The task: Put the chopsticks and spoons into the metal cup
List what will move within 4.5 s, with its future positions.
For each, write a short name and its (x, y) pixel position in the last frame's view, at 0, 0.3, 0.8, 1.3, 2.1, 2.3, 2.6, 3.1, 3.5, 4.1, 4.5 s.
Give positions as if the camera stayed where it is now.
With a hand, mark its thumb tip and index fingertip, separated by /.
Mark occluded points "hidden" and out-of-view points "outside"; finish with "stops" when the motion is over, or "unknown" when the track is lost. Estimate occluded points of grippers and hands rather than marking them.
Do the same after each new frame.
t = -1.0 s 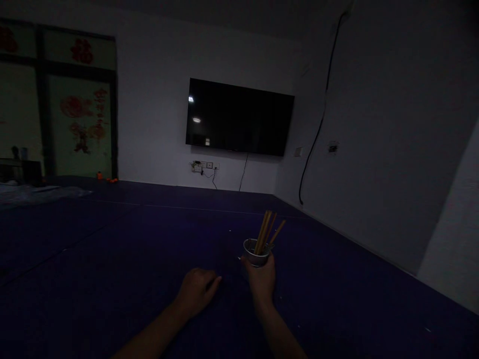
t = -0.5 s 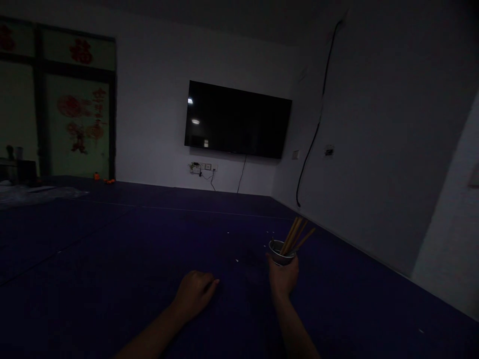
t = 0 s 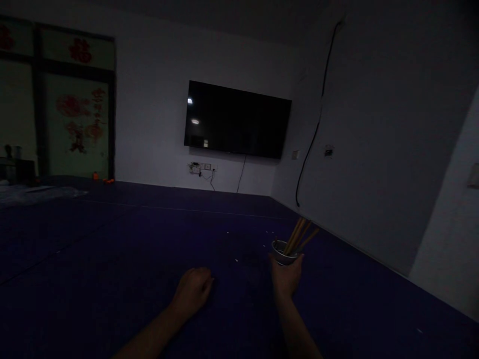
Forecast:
metal cup: (274, 259) (282, 259) (282, 259) (282, 259) (284, 258) (285, 258) (282, 257) (233, 251) (214, 262) (208, 267) (208, 267)
bundle of wooden chopsticks: (288, 236) (298, 237) (298, 237) (298, 237) (298, 237) (300, 237) (295, 236) (235, 226) (216, 234) (206, 240) (206, 240)
white soup spoon: hidden hidden hidden hidden hidden hidden hidden (239, 246) (223, 253) (216, 257) (215, 257)
metal spoon: hidden hidden hidden hidden hidden hidden hidden (247, 243) (232, 249) (224, 253) (224, 252)
left hand: (209, 278)/(208, 289) (207, 274)/(216, 267) (216, 294)/(228, 274) (216, 293)/(228, 275) (213, 276)/(216, 280) (215, 276)/(211, 286) (215, 275)/(209, 289) (214, 270)/(208, 250) (215, 274)/(210, 250) (213, 274)/(210, 251) (199, 260)/(208, 251)

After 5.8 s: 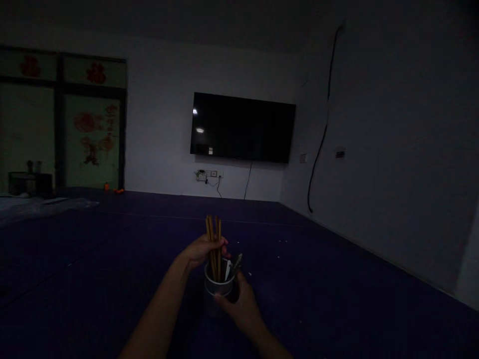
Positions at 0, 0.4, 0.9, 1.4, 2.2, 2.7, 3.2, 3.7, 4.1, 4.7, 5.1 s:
bundle of wooden chopsticks: (215, 249) (215, 246) (165, 236) (131, 286) (125, 293) (124, 294) (124, 295) (126, 298) stops
left hand: (227, 243)/(226, 245) (225, 233)/(222, 235) (164, 219)/(164, 221) (155, 261)/(157, 261) (150, 263)/(147, 264) unknown

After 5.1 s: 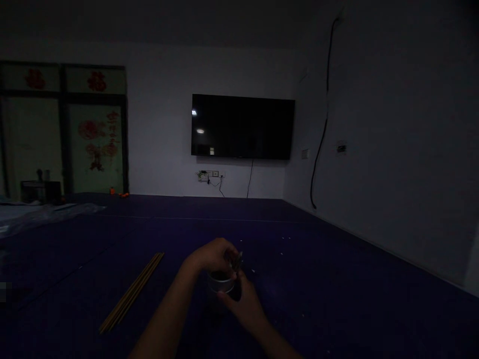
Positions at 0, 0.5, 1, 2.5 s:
left hand: (234, 282)/(239, 272) (232, 270)/(234, 268) (232, 263)/(234, 262) (231, 274)/(233, 271)

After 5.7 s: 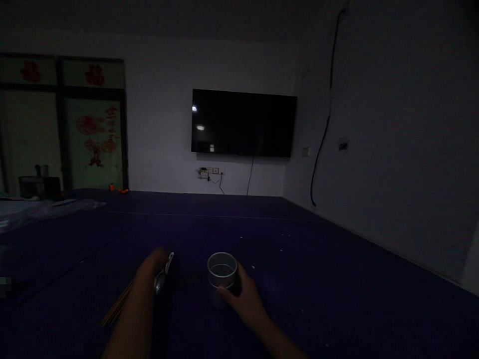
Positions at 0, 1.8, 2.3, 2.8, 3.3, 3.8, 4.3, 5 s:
metal cup: (222, 278) (221, 279) (221, 278) (221, 278) (223, 273) (207, 233) (181, 241) (183, 239)
white soup spoon: (169, 262) hidden hidden (158, 275) stops
right hand: (220, 289)/(230, 260) (219, 290)/(230, 260) (219, 291)/(231, 260) (219, 290)/(230, 260) (218, 289)/(227, 258) (222, 284)/(237, 252) (224, 283)/(234, 254) (223, 283)/(229, 257)

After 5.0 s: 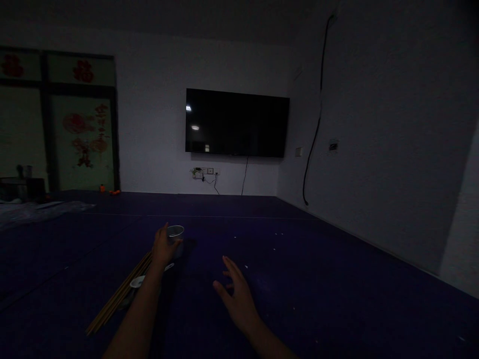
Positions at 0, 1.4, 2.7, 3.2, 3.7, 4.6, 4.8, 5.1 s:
white soup spoon: (141, 280) (159, 272) (148, 277) (156, 272) (156, 264) (157, 263) (157, 263) (157, 269)
left hand: (179, 239)/(169, 223) (162, 271)/(155, 264) (163, 281)/(165, 283) (164, 276)/(160, 282) (156, 274)/(157, 273) (152, 276)/(156, 266) (152, 274)/(156, 268) (150, 272)/(158, 274)
right hand: (216, 284)/(223, 258) (244, 270)/(250, 291) (239, 274)/(245, 293) stops

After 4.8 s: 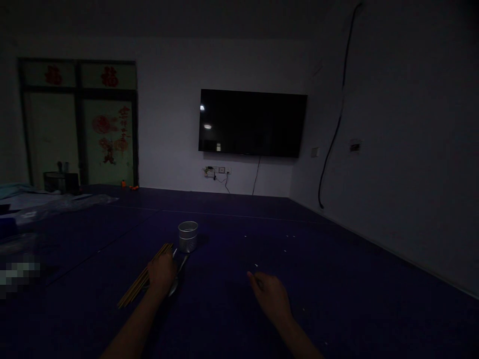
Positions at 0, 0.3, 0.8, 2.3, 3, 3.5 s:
bundle of wooden chopsticks: (142, 278) (142, 278) (142, 278) (149, 269) stops
white soup spoon: (174, 254) (174, 259) (176, 260) (167, 270) stops
left hand: (169, 263)/(172, 259) (167, 261)/(174, 264) (170, 261)/(173, 267) (163, 256)/(159, 265) unknown

